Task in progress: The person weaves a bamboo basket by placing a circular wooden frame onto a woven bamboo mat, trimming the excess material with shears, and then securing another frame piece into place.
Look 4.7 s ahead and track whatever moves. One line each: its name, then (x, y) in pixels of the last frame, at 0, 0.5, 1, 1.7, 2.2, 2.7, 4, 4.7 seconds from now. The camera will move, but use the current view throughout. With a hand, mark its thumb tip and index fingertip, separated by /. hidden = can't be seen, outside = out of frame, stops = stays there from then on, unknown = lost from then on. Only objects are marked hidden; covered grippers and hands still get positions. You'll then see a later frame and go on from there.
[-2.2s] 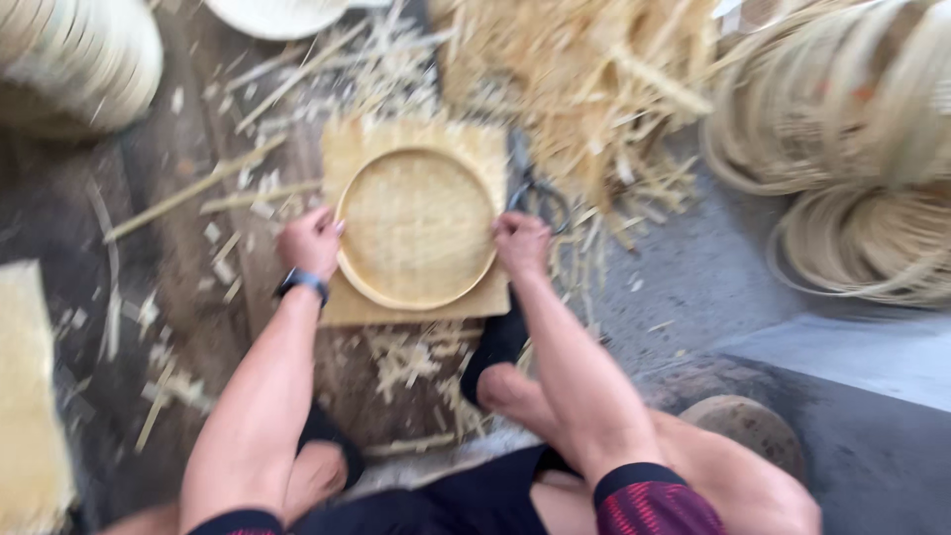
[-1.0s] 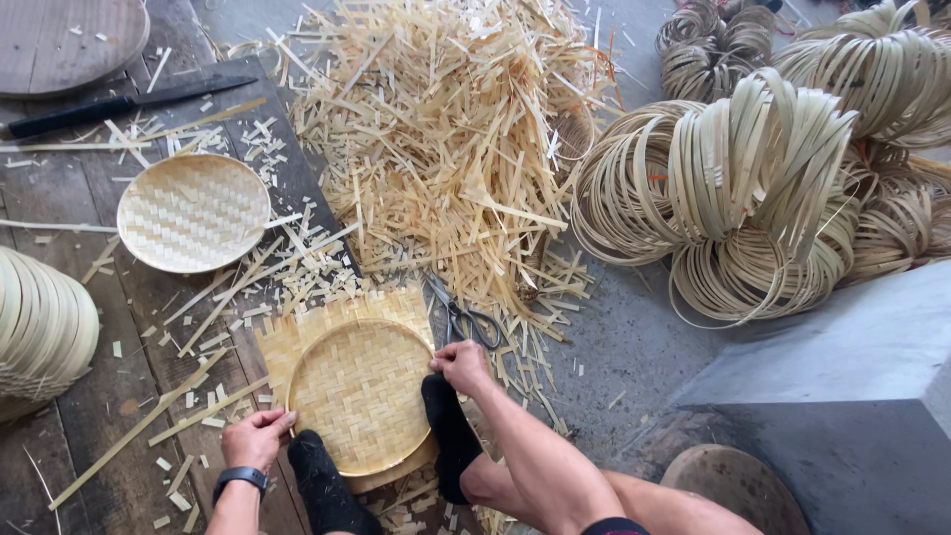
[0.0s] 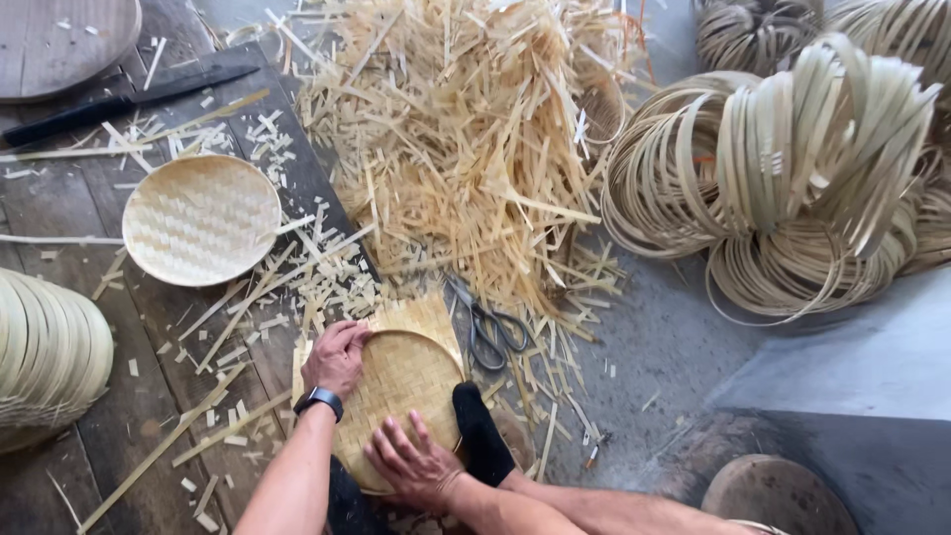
round bamboo hoop: (394, 412) (396, 404) (387, 419) (396, 414) (393, 405) (417, 332) (383, 446) (379, 449)
woven bamboo mat: (389, 404) (393, 396) (387, 417) (396, 414) (393, 405) (413, 332) (377, 442) (380, 445)
round wooden mold with block handle: hidden hidden hidden hidden hidden (421, 318) (386, 442) (378, 446)
large metal shears: (486, 322) (486, 322) (486, 322) (486, 322) (486, 322) (486, 322) (486, 322) (491, 367)
left hand: (364, 337)/(370, 329) (368, 332)/(371, 323) (377, 337)/(371, 354) (351, 345)/(340, 366) (369, 349)/(352, 363) (423, 362)/(405, 355) (423, 475)/(384, 396) (426, 470)/(377, 404)
right hand: (378, 497)/(367, 448) (376, 444)/(368, 420) (389, 334)/(391, 335) (422, 325)/(429, 350) (444, 328)/(450, 330) (847, 446)/(811, 442) (494, 394)/(509, 365) (477, 413)/(480, 409)

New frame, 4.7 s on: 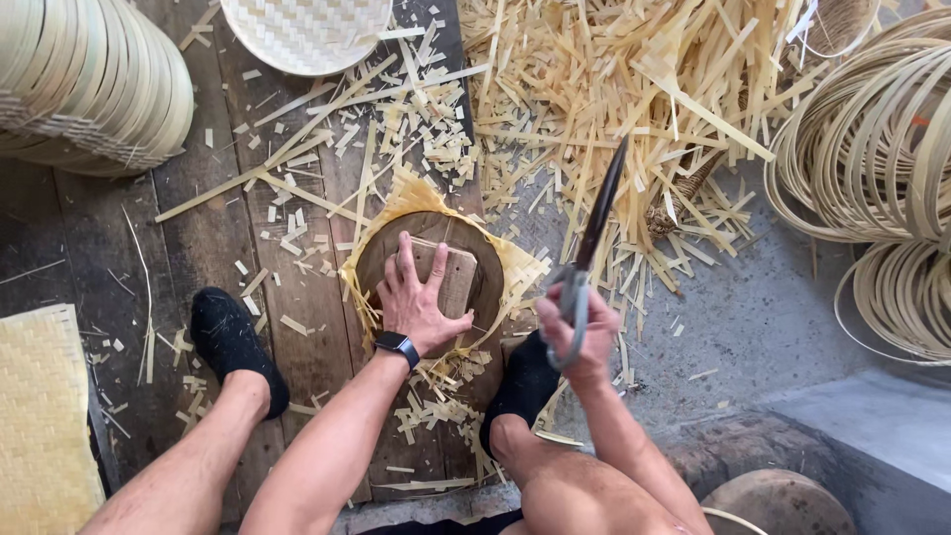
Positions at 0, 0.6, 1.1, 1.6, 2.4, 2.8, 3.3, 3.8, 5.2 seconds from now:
round bamboo hoop: (431, 285) (432, 291) (429, 292) (433, 297) (431, 300) (431, 299) (427, 302) (425, 302) (423, 309)
woven bamboo mat: (434, 282) (437, 287) (434, 290) (433, 297) (433, 303) (431, 302) (427, 302) (419, 302) (420, 306)
round wooden mold with block handle: (431, 282) (432, 290) (429, 292) (433, 295) (431, 298) (431, 298) (427, 301) (425, 301) (423, 309)
large metal shears: (582, 267) (555, 300) (528, 282) (516, 265) (527, 259) (528, 261) (511, 259) (503, 257) (503, 268)
left hand: (469, 322)/(443, 243) (467, 330)/(439, 245) (462, 332)/(435, 243) (455, 341)/(451, 250) (480, 321)/(412, 248) (464, 339)/(429, 244) (446, 357)/(447, 255) (460, 329)/(397, 253) (413, 368)/(458, 277)
right hand: (542, 306)/(548, 299) (549, 318)/(575, 305) (532, 293)/(559, 284) (522, 280)/(547, 263) (556, 257)/(555, 257) (557, 261)/(561, 262) (541, 254)/(545, 252) (521, 261)/(540, 256) (531, 287)/(542, 278)

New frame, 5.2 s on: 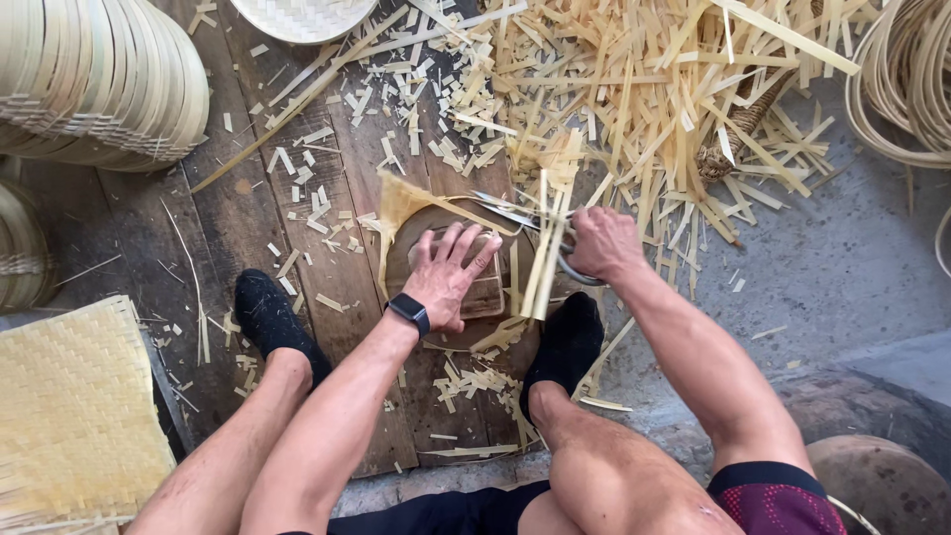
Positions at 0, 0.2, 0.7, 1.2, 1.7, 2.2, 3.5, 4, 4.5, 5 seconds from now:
round bamboo hoop: (459, 273) (456, 269) (456, 270) (466, 269) (462, 264) (473, 270) (472, 275) (472, 275) (470, 243) (459, 229)
woven bamboo mat: (456, 270) (456, 266) (456, 267) (466, 269) (462, 264) (473, 270) (472, 275) (472, 275) (470, 243) (459, 229)
round wooden mold with block handle: (459, 273) (456, 268) (458, 267) (466, 266) (464, 261) (474, 268) (474, 275) (469, 277) (467, 244) (461, 233)
large metal shears: (541, 224) (564, 214) (559, 225) (550, 222) (543, 214) (543, 216) (630, 199) stops
left hand: (455, 332)/(493, 237) (504, 289)/(430, 217) (485, 312)/(468, 217) (470, 329)/(505, 238) (512, 293)/(465, 215) (496, 320)/(500, 231) (452, 193)/(436, 186) (402, 267)/(394, 264) (434, 309)/(437, 303) (417, 283)/(411, 251)
right hand: (574, 244)/(585, 233) (603, 240)/(610, 221) (575, 243)/(595, 222) (570, 238)/(594, 208) (570, 234)/(590, 205) (565, 243)/(591, 213) (536, 246)/(544, 247) (540, 269)/(540, 270) (530, 281)/(525, 286) (491, 293)/(561, 196)

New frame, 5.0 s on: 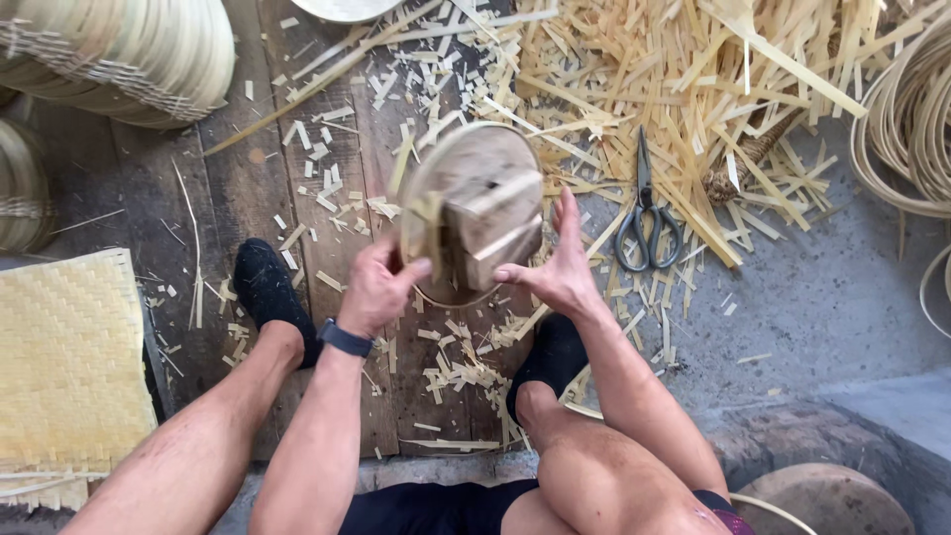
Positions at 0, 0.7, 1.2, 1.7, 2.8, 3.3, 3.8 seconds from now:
round bamboo hoop: (470, 214) (407, 209) (359, 214) (444, 239) outside hidden hidden
woven bamboo mat: (470, 214) (407, 209) (359, 214) (444, 239) outside hidden hidden
round wooden mold with block handle: (475, 214) (570, 256) (476, 242) (489, 254) (457, 233) stops
left hand: (423, 264)/(419, 232) (318, 187)/(355, 185) (230, 179)/(258, 173) (358, 185)/(376, 182) outside outside outside
right hand: (496, 280)/(574, 191) (619, 284)/(581, 235) (539, 242)/(505, 227) (527, 293)/(517, 287) (549, 287)/(550, 280) (551, 280)/(552, 274) (552, 270)/(552, 263)

